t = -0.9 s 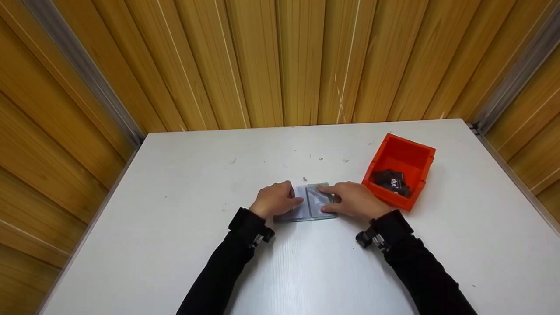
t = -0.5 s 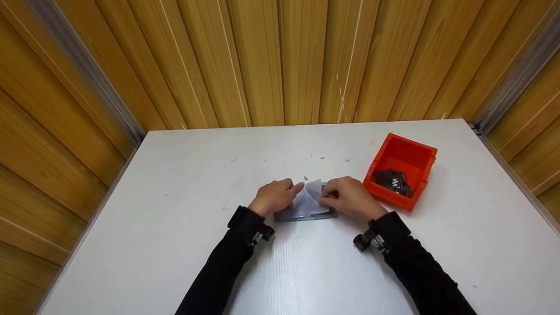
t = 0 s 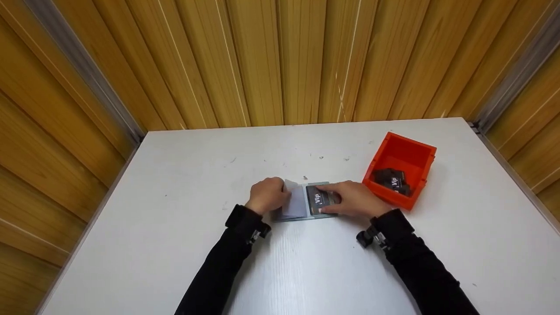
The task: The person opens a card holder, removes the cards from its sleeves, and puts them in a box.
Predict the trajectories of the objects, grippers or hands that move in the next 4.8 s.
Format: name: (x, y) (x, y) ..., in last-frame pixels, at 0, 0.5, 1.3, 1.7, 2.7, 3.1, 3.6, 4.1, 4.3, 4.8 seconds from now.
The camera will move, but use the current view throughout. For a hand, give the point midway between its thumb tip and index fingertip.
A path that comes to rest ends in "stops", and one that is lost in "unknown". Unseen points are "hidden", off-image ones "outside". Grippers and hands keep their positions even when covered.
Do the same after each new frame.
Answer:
black VIP card: (319, 199) (319, 199) (319, 199) (318, 199) (308, 198) (292, 191) (286, 164) (288, 166) (291, 168) (317, 187)
left hand: (290, 199) (287, 198) (314, 201) (313, 204) (303, 206) (287, 195) (282, 174) (283, 176) (287, 178) (314, 197)
right hand: (322, 203) (328, 203) (328, 203) (327, 203) (327, 204) (327, 204) (327, 204) (327, 202) (325, 185) (320, 179)

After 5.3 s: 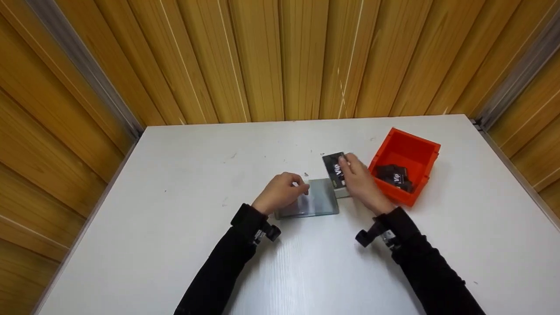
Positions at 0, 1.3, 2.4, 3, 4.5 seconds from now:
black VIP card: (336, 170) (392, 177) stops
left hand: (312, 194) (299, 201) (298, 201) (299, 201) (289, 199)
right hand: (347, 163) (403, 175) (330, 190) (329, 200) (329, 201)

